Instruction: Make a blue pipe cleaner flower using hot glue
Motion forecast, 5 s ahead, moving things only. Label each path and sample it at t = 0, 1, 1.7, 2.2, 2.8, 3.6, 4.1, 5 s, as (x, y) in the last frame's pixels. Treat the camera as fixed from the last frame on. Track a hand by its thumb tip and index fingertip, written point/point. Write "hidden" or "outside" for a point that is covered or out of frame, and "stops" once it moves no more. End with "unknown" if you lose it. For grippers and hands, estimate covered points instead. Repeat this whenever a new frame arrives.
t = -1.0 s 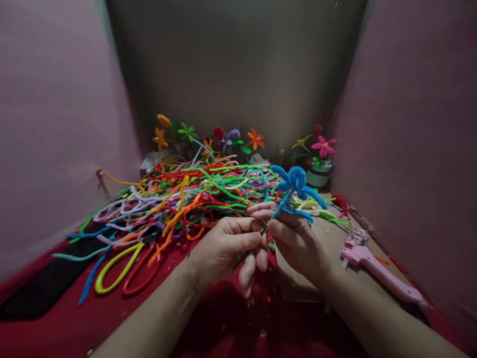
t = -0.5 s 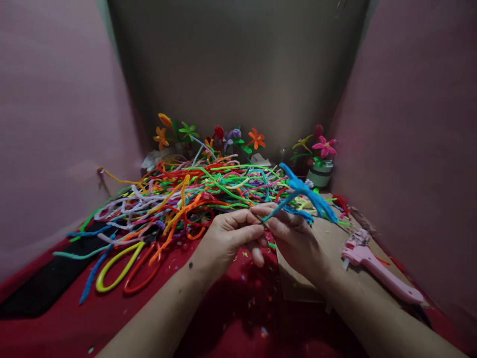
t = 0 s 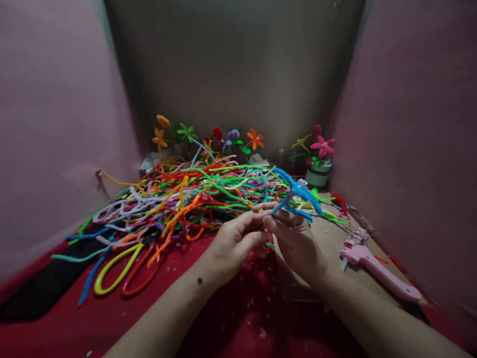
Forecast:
blue pipe cleaner flower with green stem: (294, 194) (287, 194) (286, 212) (290, 212) (295, 213) stops
blue pipe cleaner: (94, 271) (94, 271) (94, 271) (94, 271) (94, 271) (71, 259) (41, 231) (216, 209)
left hand: (268, 233)/(274, 230) (261, 226)/(259, 234) (284, 229)/(283, 245) (181, 228)/(188, 230) (109, 246)/(121, 242) (88, 238)/(87, 241) (70, 195)/(76, 200) (212, 213)/(213, 216)
right hand: (266, 220)/(262, 215) (261, 214)/(254, 214) (280, 228)/(285, 229) unknown

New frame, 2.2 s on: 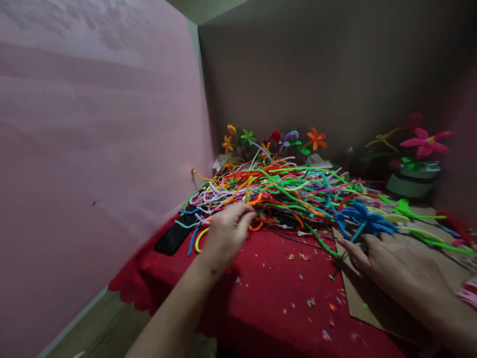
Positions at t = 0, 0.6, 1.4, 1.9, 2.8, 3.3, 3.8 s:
blue pipe cleaner: (194, 236) (194, 236) (184, 223) (174, 204) (289, 205) (334, 176) (314, 201)
left hand: (254, 216)/(257, 219) (200, 220)/(206, 218) (190, 212)/(188, 214) (183, 183)/(185, 186) (280, 208)/(278, 211) (307, 190)/(307, 193) (319, 219)/(316, 203)

